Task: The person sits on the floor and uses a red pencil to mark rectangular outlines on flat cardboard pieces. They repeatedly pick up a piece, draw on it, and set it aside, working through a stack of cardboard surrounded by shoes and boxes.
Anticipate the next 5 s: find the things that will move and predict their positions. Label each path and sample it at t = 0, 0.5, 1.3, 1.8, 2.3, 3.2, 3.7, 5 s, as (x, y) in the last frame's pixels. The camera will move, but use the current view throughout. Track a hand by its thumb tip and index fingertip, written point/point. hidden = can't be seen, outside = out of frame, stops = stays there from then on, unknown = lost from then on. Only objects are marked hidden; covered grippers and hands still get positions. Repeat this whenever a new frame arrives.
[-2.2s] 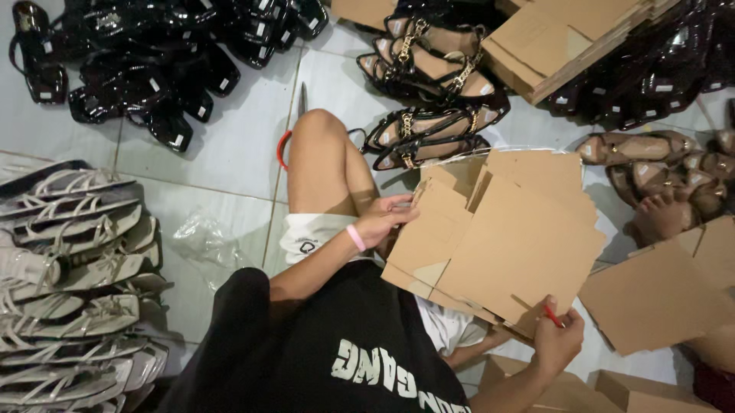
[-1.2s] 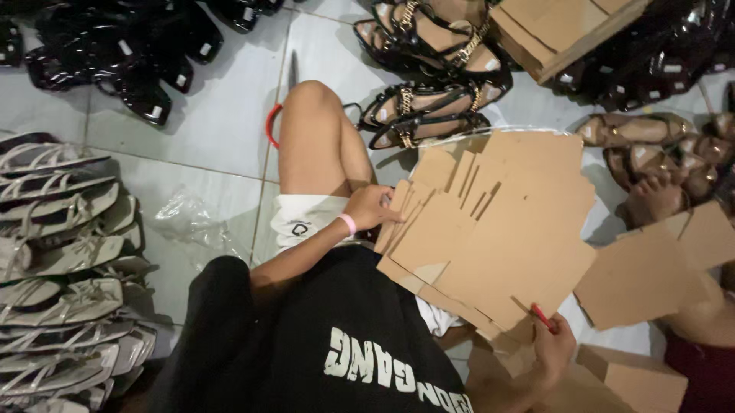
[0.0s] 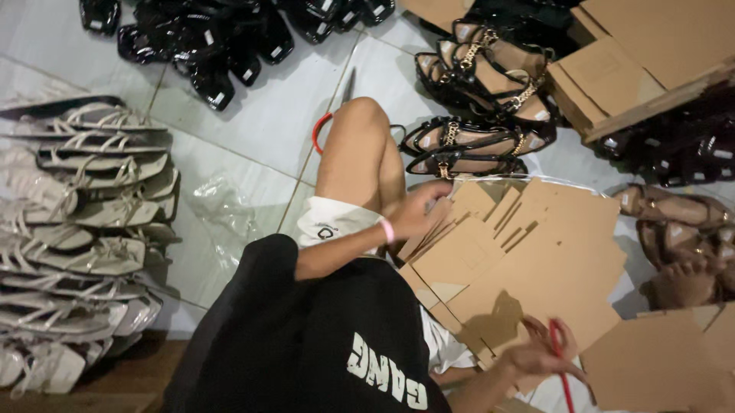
red pencil: (560, 361) (503, 311) (490, 324) (492, 327) (496, 331) (498, 322) (501, 324) (509, 328)
bunch of flat cardboard pieces: (523, 281) (517, 281) (514, 302) (526, 307) (534, 319) stops
left hand: (446, 210)/(446, 188) (439, 256)/(443, 221) (448, 276)/(452, 229) (449, 291)/(458, 234) (454, 295)/(459, 240) stops
right hand: (581, 379)/(561, 325) (493, 277)/(499, 272) (480, 273)/(481, 284) (484, 276)/(479, 288) stops

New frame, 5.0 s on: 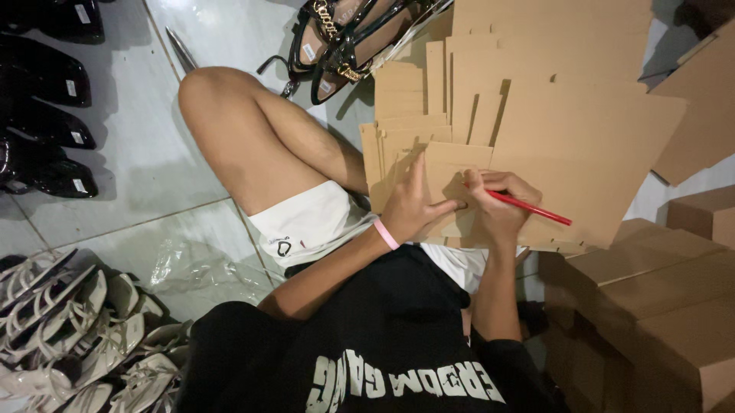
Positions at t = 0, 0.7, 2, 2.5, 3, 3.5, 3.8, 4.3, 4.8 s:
red pencil: (528, 208) (529, 208) (499, 206) (515, 202) (504, 199) (508, 199) (514, 198) (503, 208) (503, 207)
left hand: (459, 205)/(421, 148) (462, 206)/(422, 150) (428, 209)/(390, 161) (433, 179)/(420, 142) stops
right hand: (473, 168)/(477, 184) (474, 170)/(479, 184) (452, 167)/(456, 180) (466, 162)/(473, 181) (458, 160)/(463, 173) (461, 161)/(465, 173) (469, 160)/(472, 174) (456, 167)/(463, 181) (459, 169)/(465, 182)

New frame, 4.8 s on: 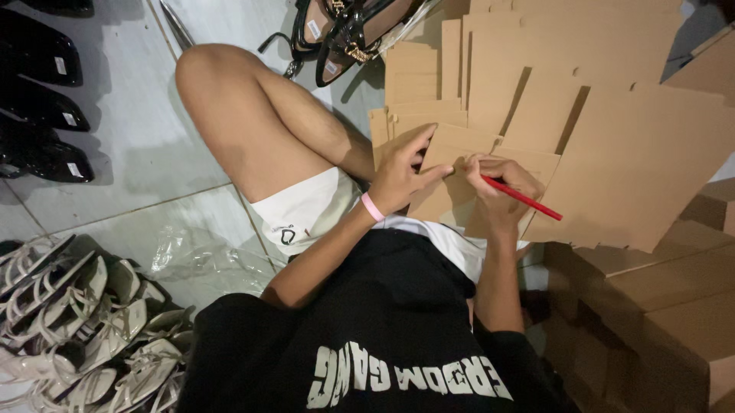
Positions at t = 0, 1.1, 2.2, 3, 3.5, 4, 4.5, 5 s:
red pencil: (520, 197) (525, 199) (514, 165) (506, 162) (512, 160) (506, 166) stops
bunch of flat cardboard pieces: (577, 162) (577, 162) (561, 161) stops
left hand: (450, 170)/(435, 122) (450, 170)/(435, 123) (421, 156)/(392, 113) (431, 164)/(401, 108) stops
right hand: (475, 157)/(480, 171) (478, 156)/(483, 171) (458, 124)/(462, 140) (452, 125)/(458, 141) (457, 121)/(463, 140) (450, 133)/(455, 144) stops

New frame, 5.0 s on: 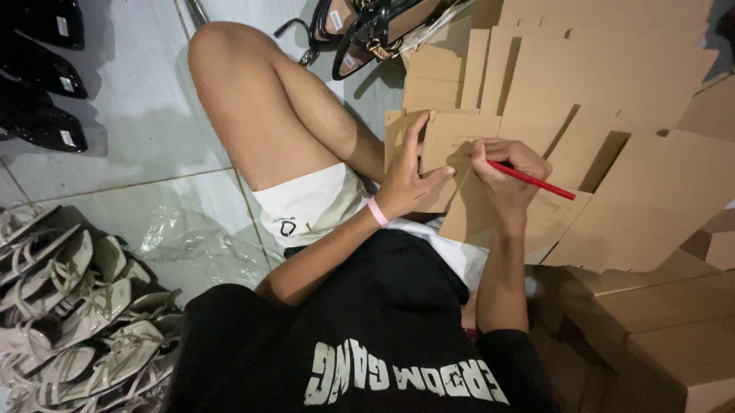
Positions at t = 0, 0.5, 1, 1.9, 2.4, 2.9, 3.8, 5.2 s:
red pencil: (529, 179) (537, 176) (535, 180) (518, 166) (516, 166) (517, 165) (511, 168) (524, 163)
left hand: (452, 169)/(428, 110) (452, 170)/(428, 110) (454, 170)/(430, 109) (432, 161)/(407, 120) stops
right hand: (479, 139)/(485, 155) (483, 138)/(488, 154) (483, 138)/(488, 154) (467, 127)/(470, 143) (466, 126)/(468, 142) (469, 126)/(471, 140) (458, 133)/(465, 146) (464, 131)/(471, 146)

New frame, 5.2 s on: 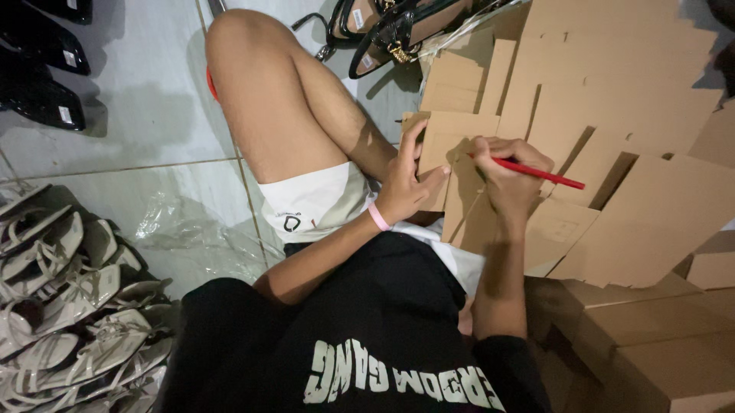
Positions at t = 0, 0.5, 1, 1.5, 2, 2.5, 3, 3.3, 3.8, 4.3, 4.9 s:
red pencil: (536, 173) (531, 173) (726, 255) (662, 208) outside (644, 198) (613, 201) (571, 190) (554, 218) (560, 216) (650, 210)
bunch of flat cardboard pieces: (580, 197) (577, 197) (573, 200) (532, 182) (668, 144) (557, 143) (584, 156) (492, 48) (148, 108) (159, 117) (159, 117)
stack of flat cardboard pieces: hidden hidden hidden hidden (627, 73) (627, 73) (627, 73) (627, 73) (627, 73) (627, 73) (633, 124)
left hand: (444, 167)/(424, 119) (445, 168)/(424, 118) (449, 168)/(427, 120) (509, 199)/(478, 121) (523, 235)/(538, 177) (453, 176)/(454, 123) (446, 142)/(443, 124) (279, 131)/(291, 140) (122, 234)/(117, 229) (264, 173)/(247, 159) (481, 129)/(469, 95)
right hand: (478, 138)/(485, 154) (478, 137)/(484, 151) outside (669, 195)/(645, 213) outside (693, 179)/(692, 163) (663, 176)/(662, 155) (631, 177)/(631, 151) (579, 204)/(579, 153) (546, 161)/(544, 150) (668, 161)/(668, 155)

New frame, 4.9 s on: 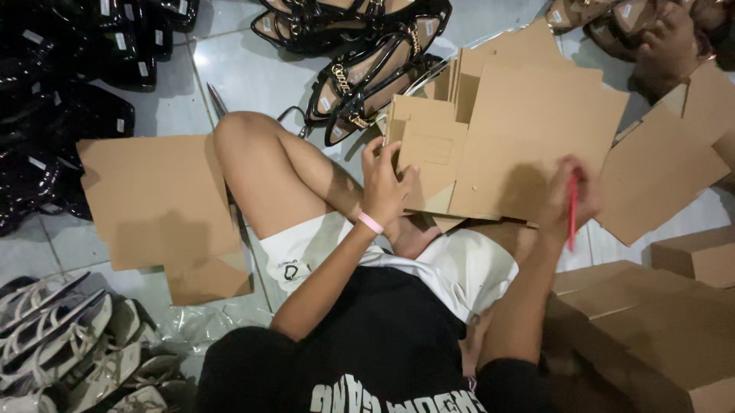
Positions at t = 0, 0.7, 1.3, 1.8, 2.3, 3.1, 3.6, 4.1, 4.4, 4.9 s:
red pencil: (573, 210) (595, 207) (587, 245) (542, 228) (520, 225) (506, 224) (506, 222) (508, 221) (510, 222) (504, 227)
stack of flat cardboard pieces: (511, 140) (514, 179) (506, 174) (545, 184) (532, 191) (517, 182) (511, 179) (508, 176) (508, 178) (504, 172)
left hand: (415, 168)/(397, 144) (393, 193)/(403, 186) (394, 191)/(393, 183) (435, 185)/(431, 147) (428, 175)/(421, 146) (423, 173)/(421, 156) (423, 175)/(422, 157) (422, 173)/(421, 153) (421, 173)/(421, 155) (416, 172)/(412, 157)
right hand: (568, 168)/(569, 164) (593, 181)/(597, 184) (604, 201)/(602, 181) (504, 202)/(502, 195) (479, 207)/(489, 209) (465, 187)/(470, 201) (463, 189)/(468, 203) (464, 190)/(469, 205) (466, 190)/(471, 205) (461, 196)/(467, 208)

